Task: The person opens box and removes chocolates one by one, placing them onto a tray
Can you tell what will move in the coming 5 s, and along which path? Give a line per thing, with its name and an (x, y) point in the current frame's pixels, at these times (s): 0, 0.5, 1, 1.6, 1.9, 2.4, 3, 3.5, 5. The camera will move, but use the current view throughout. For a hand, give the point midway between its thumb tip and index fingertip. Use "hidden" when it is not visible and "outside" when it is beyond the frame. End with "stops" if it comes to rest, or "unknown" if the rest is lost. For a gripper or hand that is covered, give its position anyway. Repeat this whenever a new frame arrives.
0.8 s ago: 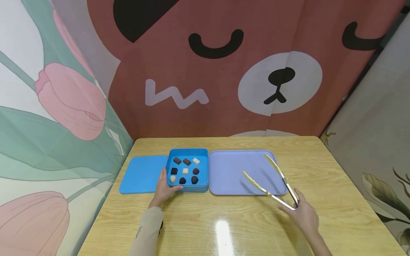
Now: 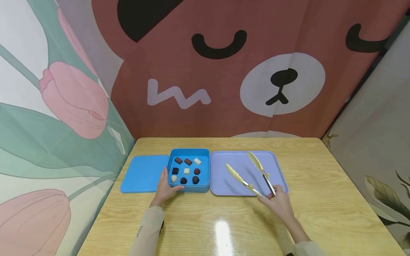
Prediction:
metal tongs with yellow tips: (258, 182) (244, 177) (237, 174) (228, 170) (222, 168) (214, 166) (212, 164) (209, 165) (207, 171)
right hand: (267, 193) (253, 182) (246, 178) (236, 174) (230, 172) (224, 170) (221, 169) (220, 171) (218, 176)

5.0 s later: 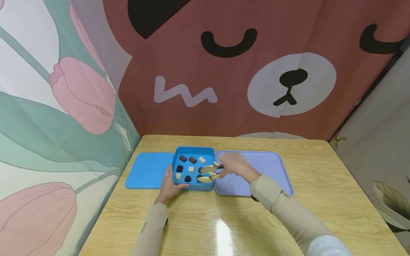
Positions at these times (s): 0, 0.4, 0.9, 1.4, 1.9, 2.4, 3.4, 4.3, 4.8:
metal tongs with yellow tips: (213, 171) (212, 171) (212, 171) (212, 172) (213, 172) (214, 172) (220, 166) (232, 158) (239, 159)
large dark chocolate: (200, 178) (200, 178) (200, 177) (199, 176) (198, 176) (198, 172) (202, 161) (214, 150) (222, 152)
right hand: (224, 176) (222, 175) (220, 176) (222, 177) (224, 178) (226, 180) (233, 175) (243, 169) (250, 169)

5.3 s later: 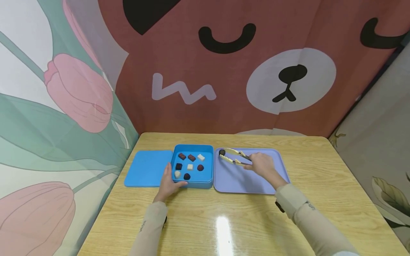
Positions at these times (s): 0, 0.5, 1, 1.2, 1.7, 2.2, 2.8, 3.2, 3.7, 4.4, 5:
metal tongs with yellow tips: (238, 158) (238, 159) (238, 159) (238, 159) (238, 159) (238, 159) (238, 159) (239, 159) (241, 158) (240, 152) (227, 155)
right hand: (250, 167) (251, 168) (251, 167) (250, 167) (250, 168) (250, 167) (250, 168) (250, 169) (253, 168) (251, 163) (238, 166)

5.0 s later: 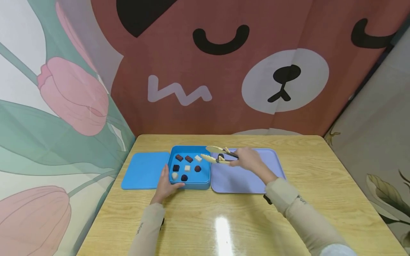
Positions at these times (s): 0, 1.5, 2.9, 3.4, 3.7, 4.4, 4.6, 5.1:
metal tongs with yellow tips: (223, 155) (209, 164) (206, 165) (206, 165) (207, 164) (212, 160) (215, 159) (222, 157)
round brown chocolate: (197, 169) (197, 169) (197, 168) (197, 168) (197, 166) (198, 160) (199, 157) (206, 153)
right hand: (235, 166) (218, 169) (216, 170) (216, 170) (217, 170) (224, 170) (227, 169) (233, 168)

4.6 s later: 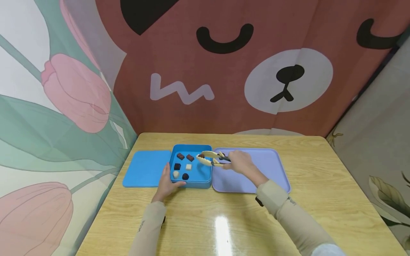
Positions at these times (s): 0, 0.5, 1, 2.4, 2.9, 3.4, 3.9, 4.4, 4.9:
metal tongs with yellow tips: (217, 158) (224, 156) (233, 155) (246, 160) stops
round brown chocolate: (201, 156) (208, 153) (217, 150) (231, 153) (232, 155) stops
right hand: (228, 168) (235, 167) (245, 167) (256, 170) stops

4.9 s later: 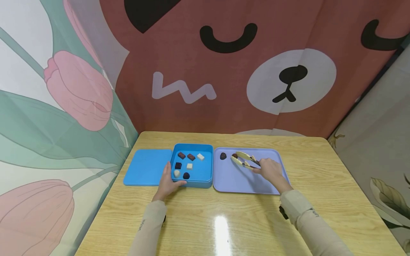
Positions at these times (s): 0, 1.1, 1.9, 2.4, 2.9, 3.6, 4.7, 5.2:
metal tongs with yellow tips: (249, 161) (249, 159) (247, 157) (245, 156) (239, 156) (233, 156) (220, 158) (216, 158)
right hand: (259, 172) (258, 170) (257, 169) (254, 168) (247, 167) (242, 168) (230, 169) (225, 167)

